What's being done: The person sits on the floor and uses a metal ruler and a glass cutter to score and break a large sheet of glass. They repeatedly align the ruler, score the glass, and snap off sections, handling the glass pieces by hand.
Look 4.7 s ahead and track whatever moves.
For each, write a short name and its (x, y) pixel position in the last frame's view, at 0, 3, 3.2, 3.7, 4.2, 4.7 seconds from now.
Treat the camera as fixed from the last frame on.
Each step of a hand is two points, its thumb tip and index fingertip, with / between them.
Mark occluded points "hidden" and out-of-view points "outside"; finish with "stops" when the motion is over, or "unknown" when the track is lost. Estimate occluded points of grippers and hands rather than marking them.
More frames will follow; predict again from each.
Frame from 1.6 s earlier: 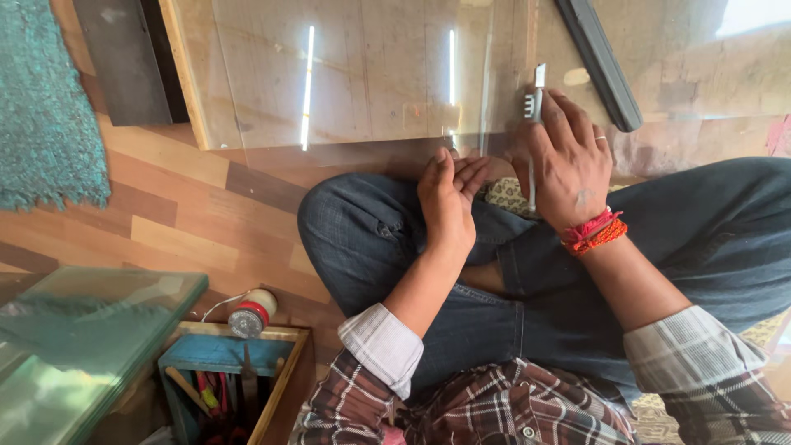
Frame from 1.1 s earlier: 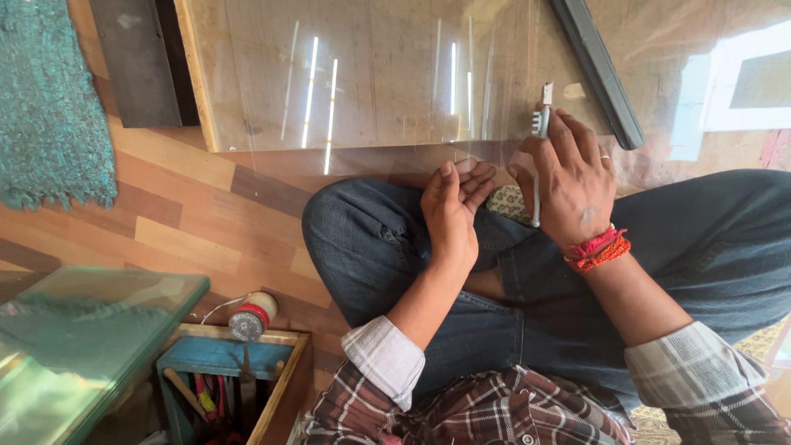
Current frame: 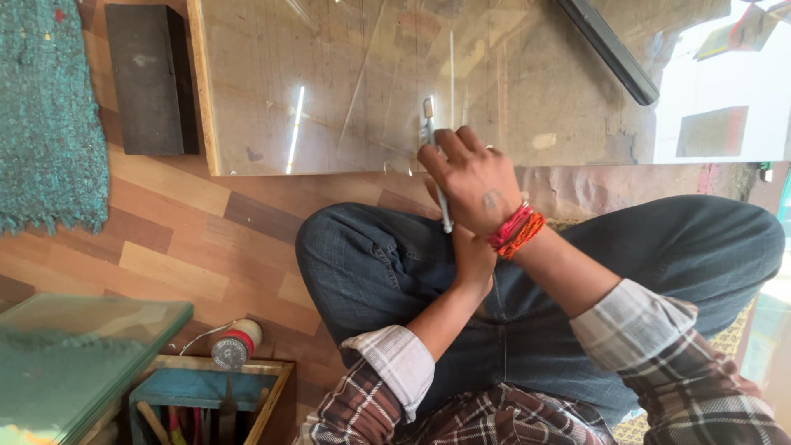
metal glass cutter: (436, 163) (665, 156) (619, 180) (496, 197) (523, 176) (513, 178)
long dark ruler: (606, 47) (615, 65) (579, 80) (492, 43) (531, 17) (516, 4)
large clear glass sheet: (581, 80) (468, 49) stops
clear rectangular glass pane: (321, 87) outside (95, 302) stops
left hand: (493, 214)/(486, 196) outside (308, 102)/(292, 46) (469, 6)/outside (499, 54)/outside (473, 60)/outside
right hand: (430, 186)/(427, 158) (629, 148)/(643, 138) (600, 179)/(615, 171) (476, 205)/(487, 192) (500, 178)/(515, 170) (491, 177)/(504, 165)

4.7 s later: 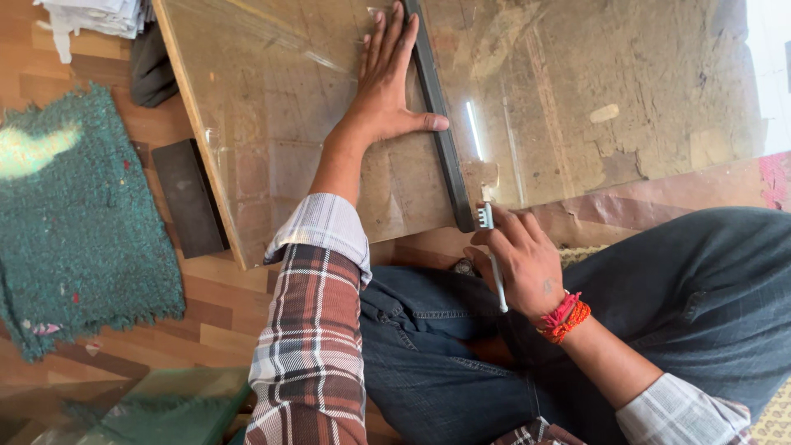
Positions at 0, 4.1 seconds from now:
metal glass cutter: (493, 251) outside
long dark ruler: (436, 109) (423, 69)
right hand: (471, 253)/(480, 240) (436, 9)/(448, 0)

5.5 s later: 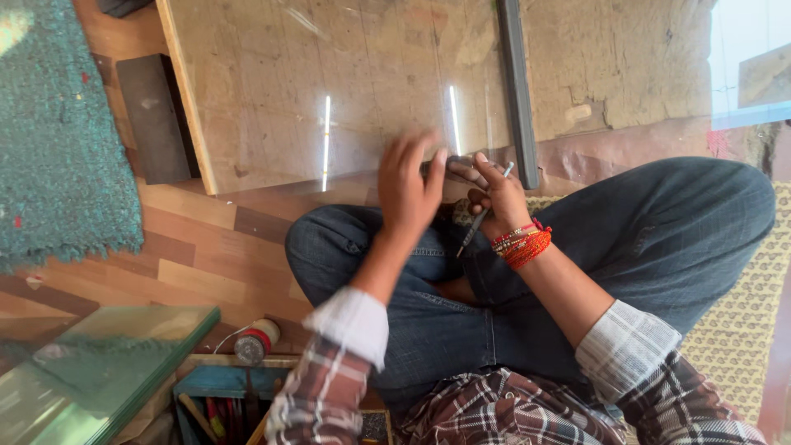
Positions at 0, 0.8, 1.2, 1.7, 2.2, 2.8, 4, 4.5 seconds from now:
metal glass cutter: (482, 213) (492, 213) (496, 207) (461, 209) (549, 88) (516, 127) (509, 161) (499, 151)
long dark ruler: (517, 87) (517, 87) (517, 87) (517, 87) (517, 87) (517, 87) (517, 87) (298, 49)
large clear glass sheet: (433, 87) (433, 83) (426, 77) (558, 61) (577, 41) outside (365, 77) (353, 41)
left hand: (440, 156)/(434, 142) (428, 174)/(441, 173) (424, 161)/(437, 168) (351, 145)/(318, 109) (410, 199)/(387, 117) (338, 192)/(309, 113) (277, 196)/(235, 114) (351, 128)/(326, 46)
right hand: (481, 155)/(474, 165) (485, 161)/(484, 168) (485, 161)/(486, 166) (432, 185)/(428, 190) (512, 112)/(528, 77) (446, 140)/(453, 83) (433, 180)/(434, 133) (439, 163)/(434, 130)

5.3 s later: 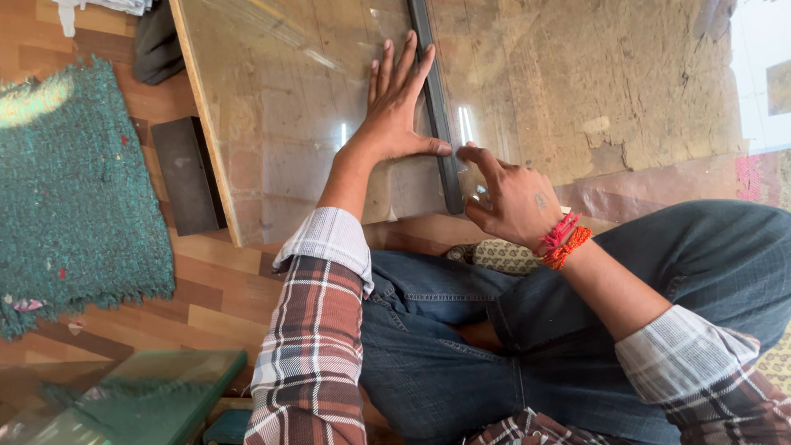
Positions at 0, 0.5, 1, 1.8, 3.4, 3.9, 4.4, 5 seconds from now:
metal glass cutter: (519, 201) (542, 190) (521, 220) (486, 251) hidden hidden outside (513, 315)
long dark ruler: (436, 101) (431, 111) (432, 135) (431, 135) outside outside (406, 55) (425, 117)
left hand: (448, 162)/(431, 48) (446, 168)/(430, 50) (444, 163)/(429, 52) (447, 166)/(429, 54) (450, 143)/(422, 25) (450, 143)/(425, 28) (446, 157)/(424, 47) (444, 165)/(423, 57)
right hand: (472, 202)/(465, 151) (578, 165)/(537, 160) (551, 203)/(518, 199) (476, 253)/(481, 237) unknown

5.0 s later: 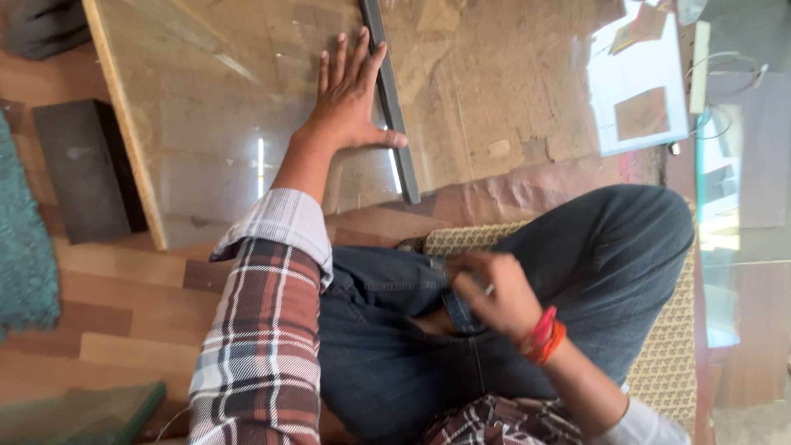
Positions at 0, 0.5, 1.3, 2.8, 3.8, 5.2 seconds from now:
metal glass cutter: (476, 282) (460, 261) (484, 273) outside (585, 436) (533, 439)
long dark ruler: (389, 96) (418, 154) (440, 165) (473, 187) stops
large clear glass sheet: (272, 111) (269, 140) (255, 119) (216, 67) (256, 106) (342, 138)
narrow clear glass strip: hidden (438, 136) (457, 134) outside hidden hidden
left hand: (399, 152)/(377, 47) (423, 232)/(394, 151) (408, 233)/(409, 180) (419, 241)/(404, 180) (278, 199)/(234, 174) (248, 265)/(218, 256)
right hand: (459, 279)/(453, 269) (457, 194)/(443, 205) (472, 213)/(456, 212) outside (546, 440)/(531, 404) (448, 218)/(441, 192)

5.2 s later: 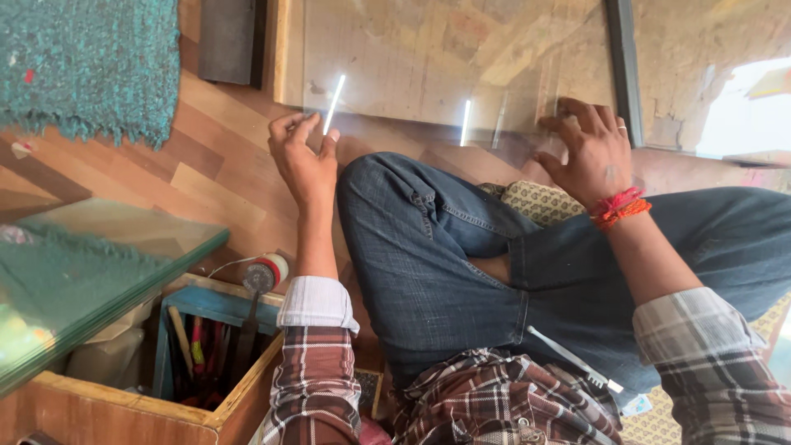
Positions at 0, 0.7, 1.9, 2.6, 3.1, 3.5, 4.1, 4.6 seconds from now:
long dark ruler: (624, 68) (615, 21) (714, 13) stops
large clear glass sheet: (445, 68) (450, 59) (494, 19) (587, 58) (585, 51) (526, 12) (504, 30) (492, 30)
left hand: (336, 135)/(316, 115) (345, 133)/(314, 109) (318, 119)/(308, 109) (555, 248)/(543, 212) (736, 268)/(717, 240) (523, 151)/(520, 124) (467, 35)/outside (483, 16)/outside
right hand: (538, 155)/(543, 125) (630, 100)/(633, 72) (471, 123)/(455, 130) (685, 173)/(754, 157) outside outside (701, 8)/outside (688, 28)/outside

